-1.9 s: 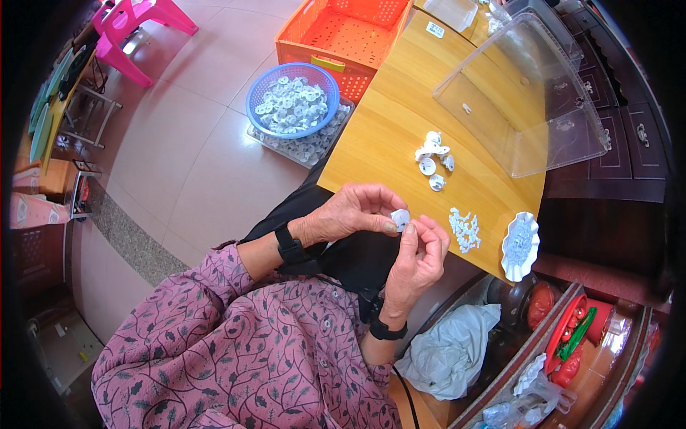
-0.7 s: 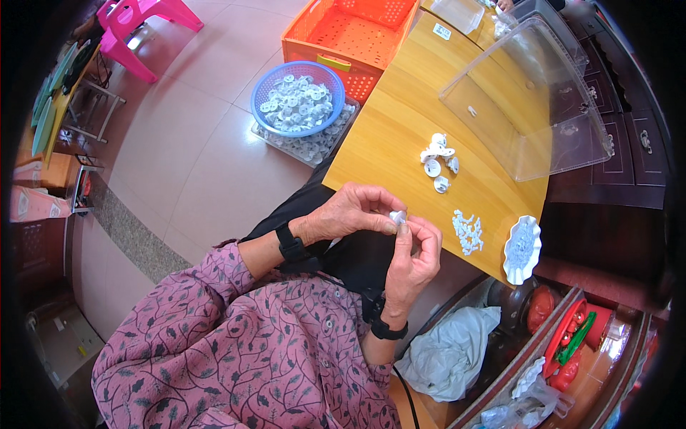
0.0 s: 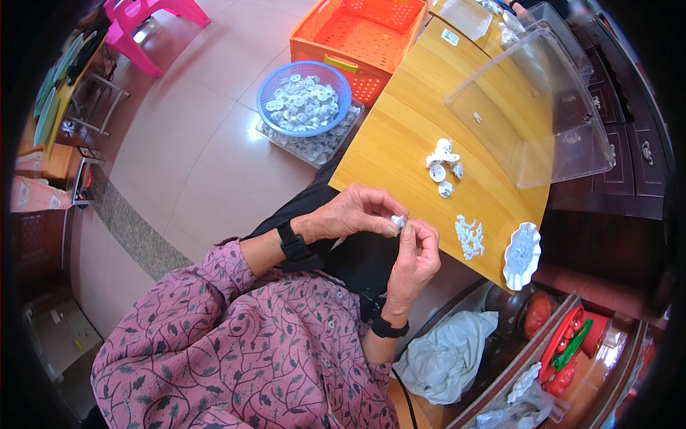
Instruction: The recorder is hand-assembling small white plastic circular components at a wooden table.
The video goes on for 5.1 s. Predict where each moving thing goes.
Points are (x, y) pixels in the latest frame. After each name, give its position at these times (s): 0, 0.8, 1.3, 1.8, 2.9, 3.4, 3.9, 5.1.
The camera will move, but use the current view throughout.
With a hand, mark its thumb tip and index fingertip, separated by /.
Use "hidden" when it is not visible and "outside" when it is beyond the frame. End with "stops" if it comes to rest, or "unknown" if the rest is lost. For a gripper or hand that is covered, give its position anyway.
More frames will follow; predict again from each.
white plastic disc: (445, 189) (445, 189) (445, 189) (445, 189) (448, 194) (427, 205) (416, 202) (389, 162)
left hand: (394, 230)/(405, 216) (317, 95)/(317, 93) (345, 115)/(341, 109) (390, 179)/(387, 169) (438, 200)/(447, 187) (423, 210)/(428, 199) (412, 206)/(412, 197) (388, 162)/(392, 155)
right hand: (409, 226)/(408, 229) (410, 231)/(411, 232) (454, 243)/(466, 228) (452, 235)/(453, 226) (418, 238)/(429, 226) (417, 240)/(423, 235) (430, 238)/(429, 237) (428, 224)/(428, 222)

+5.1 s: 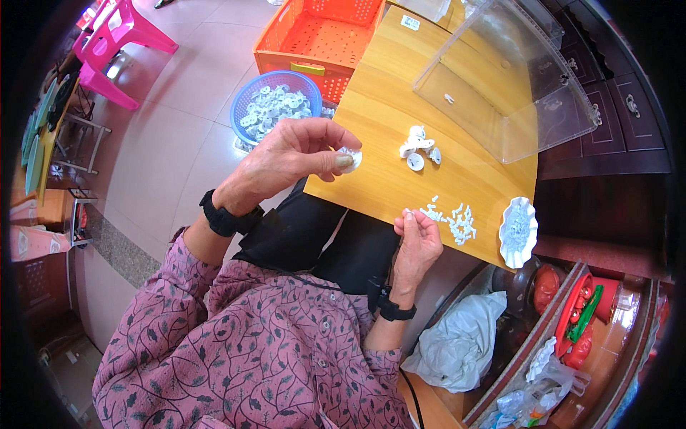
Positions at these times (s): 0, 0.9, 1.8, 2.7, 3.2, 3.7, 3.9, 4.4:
white plastic disc: (349, 159) (367, 202) (368, 200) (374, 208) (376, 212) (375, 214) (373, 215) (370, 218)
small white plastic pin: (407, 212) (396, 212) (394, 210) (387, 212) hidden hidden hidden hidden
left hand: (349, 159)/(355, 152) (360, 198)/(368, 195) (358, 196)/(370, 190) (366, 215)/(379, 195) (367, 222)/(378, 200) (369, 227)/(380, 203) (369, 228)/(380, 204) (364, 230)/(377, 210)
right hand: (411, 213)/(411, 212) (405, 214)/(406, 217) (402, 213)/(403, 214) (387, 217)/(395, 212) (387, 217)/(397, 212) (386, 218)/(397, 212) (385, 219)/(395, 213) (380, 220)/(389, 213)

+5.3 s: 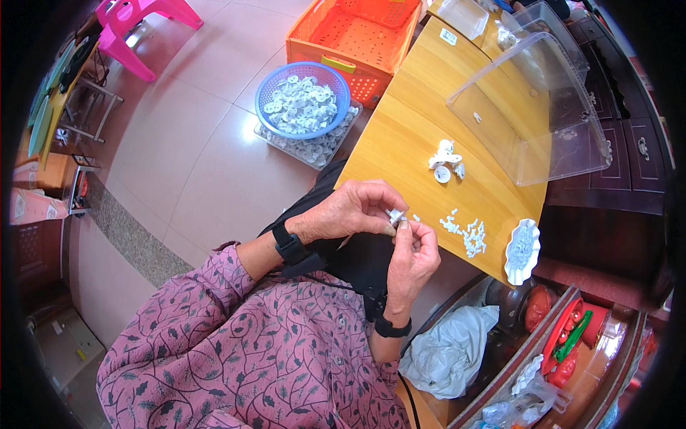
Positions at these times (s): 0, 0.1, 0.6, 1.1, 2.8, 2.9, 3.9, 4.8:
white plastic disc: (442, 174) (442, 174) (442, 174) (442, 174) (443, 176) (442, 177) (417, 205) (418, 218)
left hand: (391, 229)/(404, 211) (390, 229)/(403, 212) (390, 228)/(403, 209) (388, 227)/(399, 209) (437, 183)/(444, 175) (435, 183)/(442, 175) (411, 207)/(417, 198) (411, 225)/(419, 211)
right hand: (405, 223)/(405, 228) (404, 224)/(404, 229) (406, 222)/(402, 224) (401, 217)/(397, 220) (415, 230)/(417, 228) (416, 231)/(419, 229) (420, 226)/(422, 222) (421, 225)/(430, 222)

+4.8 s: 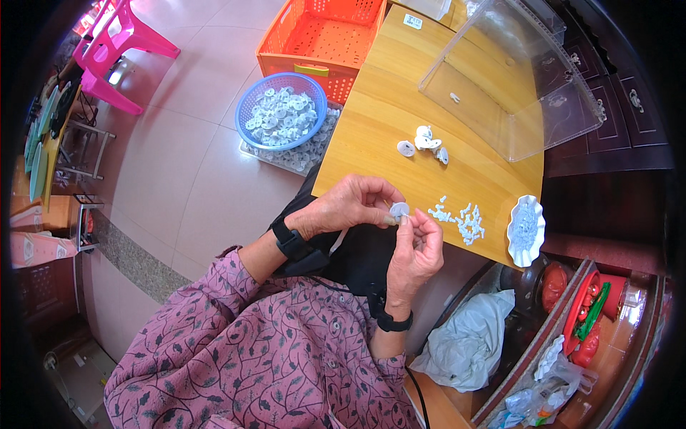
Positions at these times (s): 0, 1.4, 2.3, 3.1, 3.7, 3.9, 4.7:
white plastic disc: (399, 211) (394, 213) (389, 210) (384, 211) (292, 114) hidden hidden
left hand: (394, 220)/(402, 204) (389, 222)/(398, 206) (385, 221)/(394, 205) (382, 220)/(391, 204) (296, 115)/(294, 109) (280, 109)/(270, 103) (350, 183)/(351, 178)
right hand: (406, 219)/(416, 213) (401, 220)/(408, 215) (399, 218)/(404, 218) (396, 214)/(393, 218) (396, 222)/(395, 224) (403, 225)/(404, 225) (424, 224)/(431, 213)

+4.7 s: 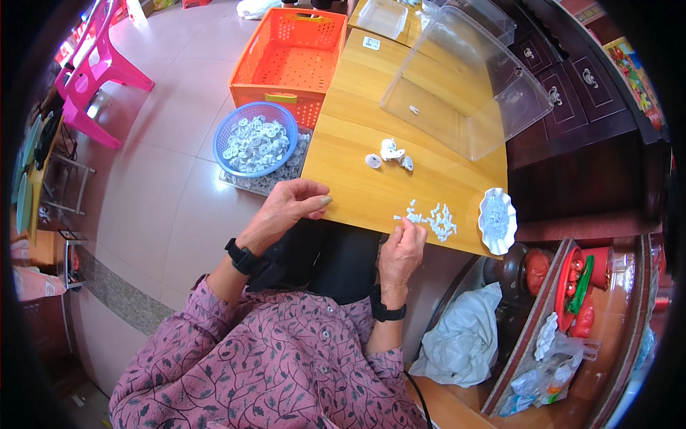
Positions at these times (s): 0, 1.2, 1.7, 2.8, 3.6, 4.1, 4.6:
white plastic disc: (373, 161) (371, 184) (362, 205) (367, 221) stops
small white plastic pin: (398, 218) hidden (388, 227) (374, 227) hidden hidden hidden
left hand: (327, 197)/(327, 193) (371, 182)/(363, 182) (358, 201)/(360, 197) (359, 221)/(368, 212) (358, 220)/(367, 211) (359, 224)/(366, 215) (356, 220)/(363, 213)
right hand: (399, 228)/(404, 217) (388, 233)/(391, 231) (392, 229)/(391, 221) (378, 228)/(378, 224) (374, 228)/(374, 226) (370, 229)/(373, 228) (368, 229)/(373, 220)

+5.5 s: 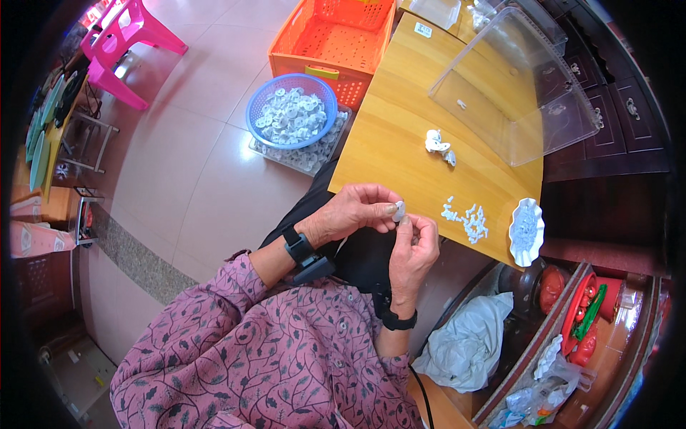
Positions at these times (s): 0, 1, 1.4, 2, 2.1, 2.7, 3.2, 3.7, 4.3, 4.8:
white plastic disc: (432, 145) (432, 145) (432, 145) (432, 145) (432, 145) (432, 145) (432, 145) (426, 150) (410, 174) (411, 183)
small white plastic pin: hidden hidden hidden hidden hidden hidden hidden (429, 200) (419, 208) (411, 217)
left hand: (390, 206)/(398, 202) (387, 202)/(397, 199) (386, 202)/(395, 200) (301, 107)/(305, 106) (293, 103)/(290, 102) (377, 164)/(378, 162) (411, 174)/(409, 156) (422, 167)/(431, 156) (409, 176)/(408, 166) (407, 178)/(409, 179)
right hand: (405, 218)/(408, 220) (403, 216)/(401, 216) (396, 211)/(396, 215) (397, 214)/(396, 216) (397, 215)/(396, 217) (436, 220)/(439, 219) (442, 208)/(448, 199) (433, 218)/(437, 211) (410, 225)/(420, 212) (409, 225)/(414, 220)

